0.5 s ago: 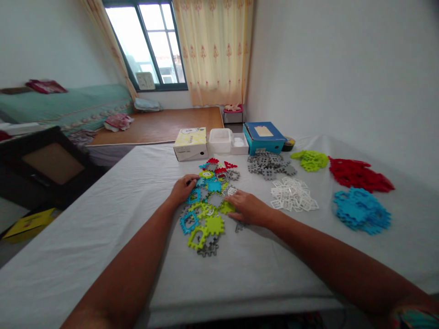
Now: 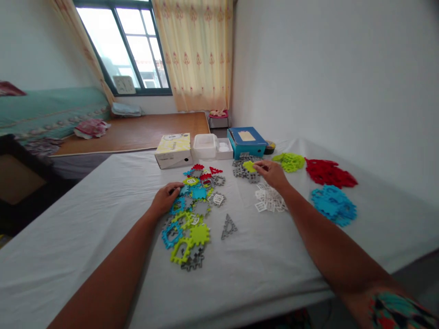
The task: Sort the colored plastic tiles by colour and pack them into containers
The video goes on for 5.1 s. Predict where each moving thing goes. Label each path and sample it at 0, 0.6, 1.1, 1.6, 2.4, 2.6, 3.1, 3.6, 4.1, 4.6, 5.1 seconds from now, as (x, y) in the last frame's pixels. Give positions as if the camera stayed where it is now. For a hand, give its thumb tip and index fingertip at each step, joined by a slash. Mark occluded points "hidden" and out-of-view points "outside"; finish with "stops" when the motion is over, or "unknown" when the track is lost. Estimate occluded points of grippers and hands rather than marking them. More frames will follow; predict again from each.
lime green solid tile: (250, 166) (288, 167) hidden hidden hidden hidden hidden hidden hidden hidden hidden
lime green solid tile: (200, 235) (200, 235) (200, 235) (203, 220) (219, 224) (219, 213) (227, 215) (231, 189) (289, 165) (288, 167) hidden
lime green square frame tile: (180, 251) (180, 251) (180, 251) (198, 232) (202, 226) stops
right hand: (255, 167)/(253, 167) (292, 173)/(289, 170) (207, 234)/(197, 223) (212, 219)/(206, 216) (222, 223)/(213, 212) (221, 212)/(217, 205) (231, 222)/(223, 207) (234, 193)/(234, 185) (290, 171)/(297, 164) (289, 174)/(287, 171) (206, 235)/(199, 223)

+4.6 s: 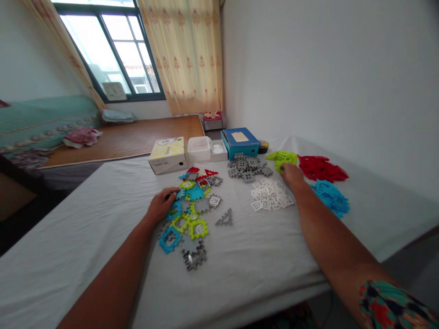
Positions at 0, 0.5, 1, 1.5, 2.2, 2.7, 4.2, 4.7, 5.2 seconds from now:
lime green square frame tile: (198, 228) (198, 229) (217, 194) (282, 163) hidden hidden hidden hidden hidden
grey solid square tile: (202, 206) (202, 206) (202, 206) (202, 206) (202, 206) (202, 206) (198, 208) (204, 210) (242, 167)
right hand: (282, 172)/(281, 169) (203, 238)/(196, 226) (219, 200)/(214, 189) (281, 168)/(286, 159) (281, 174)/(278, 173) (214, 212)/(210, 201) (203, 213)/(200, 203) (208, 218)/(203, 210) (242, 170)/(246, 163)

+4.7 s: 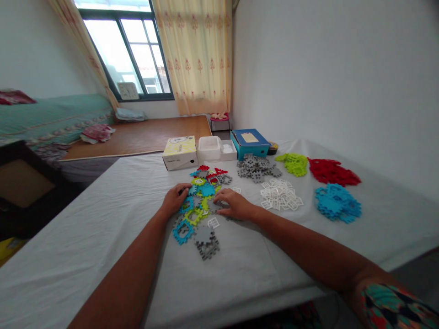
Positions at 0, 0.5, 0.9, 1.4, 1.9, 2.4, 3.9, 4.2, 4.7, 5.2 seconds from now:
grey triangle tile: (235, 216) (235, 216) (235, 216) (232, 208) (255, 165) hidden hidden hidden hidden hidden
grey solid square tile: (217, 205) (254, 166) hidden hidden hidden hidden hidden hidden hidden hidden
small white square insert: hidden (220, 198) (220, 198) (220, 198) (220, 198) (220, 198) (220, 198) (222, 198) (253, 191) (253, 191)
small white square insert: (213, 223) (213, 223) (213, 223) (213, 223) (213, 223) (213, 223) (213, 223) (213, 223) (213, 223) (229, 221)
right hand: (218, 213)/(214, 205) (252, 170)/(256, 163) (236, 199)/(234, 194) (237, 210)/(236, 210) (258, 163)/(259, 160) (235, 194)/(231, 189) (241, 186)/(240, 183) (224, 207)/(222, 201) (221, 220)/(214, 223) (228, 230)/(220, 224)

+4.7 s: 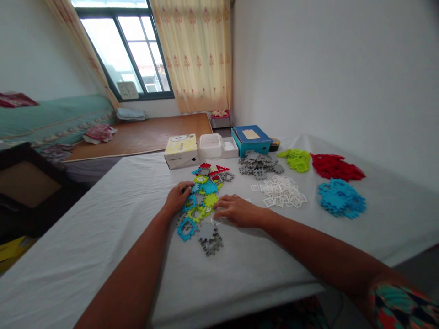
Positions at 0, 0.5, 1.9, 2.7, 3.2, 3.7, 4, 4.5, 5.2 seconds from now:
grey solid square tile: (207, 233) (207, 233) (223, 210) (237, 189) (254, 156) hidden hidden hidden hidden
grey square frame tile: (211, 244) (211, 244) (228, 211) (225, 211) (225, 211) (226, 211) (243, 170) (245, 163) hidden
small white square insert: (216, 219) (232, 217) hidden hidden hidden hidden hidden hidden hidden
lime green solid tile: (211, 200) (211, 200) (211, 200) (211, 200) (211, 200) (211, 200) (211, 200) (211, 200) (220, 200)
right hand: (224, 217)/(217, 220) (231, 227)/(223, 221) (230, 220)/(220, 205) (240, 191)/(237, 185) (251, 157)/(251, 152) (227, 223)/(220, 212) (243, 177)/(242, 174) (239, 166)/(237, 164) (228, 199)/(226, 198)

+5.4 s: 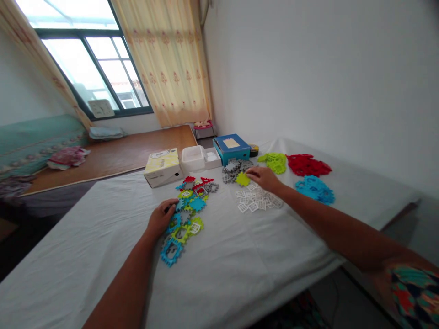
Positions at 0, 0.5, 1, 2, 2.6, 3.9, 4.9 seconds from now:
lime green solid tile: (242, 179) (279, 155) hidden hidden hidden hidden hidden
blue square frame tile: (171, 251) (171, 251) (171, 251) (171, 251) (180, 269) (205, 256) (210, 224)
lime green square frame tile: (182, 234) (182, 234) (182, 234) (182, 234) (197, 258) (213, 258) (217, 234)
small white square insert: (195, 228) (195, 228) (195, 228) (195, 228) (195, 228) (215, 266) (218, 244)
blue square frame tile: hidden hidden hidden (173, 224) (200, 237) hidden (177, 246)
left hand: (175, 206)/(178, 202) (174, 205)/(176, 202) (174, 204)/(175, 202) (173, 203)/(174, 201) (203, 206)/(205, 198) (215, 283)/(212, 242) (184, 212)/(192, 201)
right hand: (248, 176)/(246, 175) (278, 153)/(277, 154) (241, 222)/(236, 222) (246, 229)/(242, 232) (246, 228)/(240, 230) (246, 227)/(240, 229) (225, 209)/(219, 209)

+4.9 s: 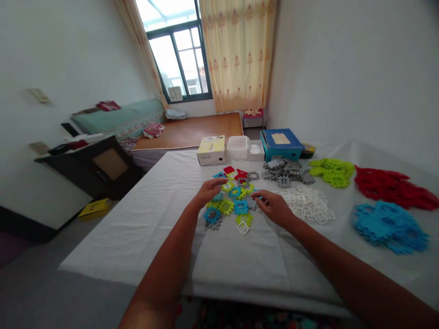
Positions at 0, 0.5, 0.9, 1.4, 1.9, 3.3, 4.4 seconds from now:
blue square frame tile: (241, 208) (240, 208) (275, 198) (397, 216) hidden hidden hidden
left hand: (221, 191)/(229, 184) (210, 191)/(218, 188) stops
right hand: (257, 201)/(251, 199) (244, 216)/(239, 204) (280, 207)/(278, 194) (385, 213)/(394, 201) (255, 209)/(251, 196) (260, 203)/(256, 195) (252, 205)/(248, 199)

